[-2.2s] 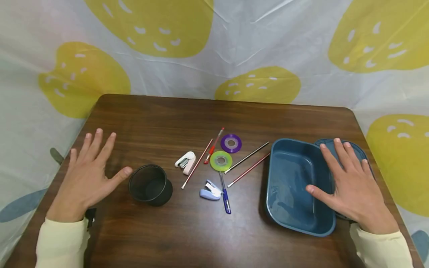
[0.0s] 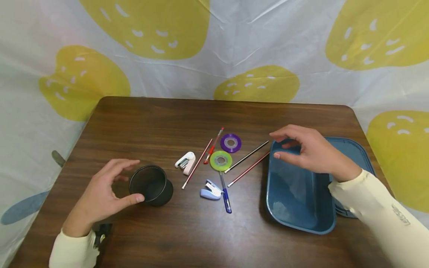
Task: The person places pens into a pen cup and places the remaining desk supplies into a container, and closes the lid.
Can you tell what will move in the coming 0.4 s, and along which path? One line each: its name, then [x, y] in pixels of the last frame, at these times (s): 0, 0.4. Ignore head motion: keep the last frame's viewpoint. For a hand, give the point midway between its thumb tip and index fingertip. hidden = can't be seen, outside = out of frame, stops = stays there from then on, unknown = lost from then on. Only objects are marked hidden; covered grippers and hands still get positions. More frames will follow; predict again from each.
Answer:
right hand: [272, 146] [260, 145]

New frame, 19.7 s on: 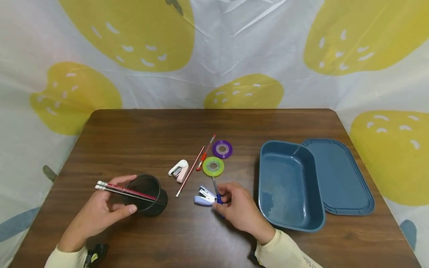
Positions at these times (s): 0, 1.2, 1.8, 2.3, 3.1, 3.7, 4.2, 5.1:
blue capped pen: [217, 194] [218, 194] [218, 192] [213, 189] [220, 180] [208, 171] [186, 168] [151, 177]
right hand: [217, 194] [222, 196] [223, 192] [223, 185] [223, 174] [210, 162] [189, 159] [155, 164]

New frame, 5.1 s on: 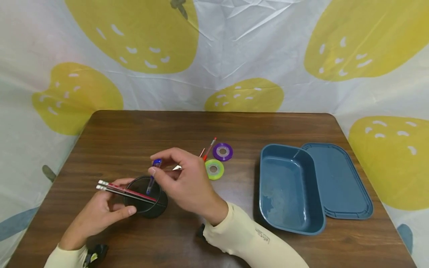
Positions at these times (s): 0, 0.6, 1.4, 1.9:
blue capped pen: [152, 178] [152, 183] [144, 187] [144, 187]
right hand: [157, 165] [155, 169] [165, 164] [175, 158]

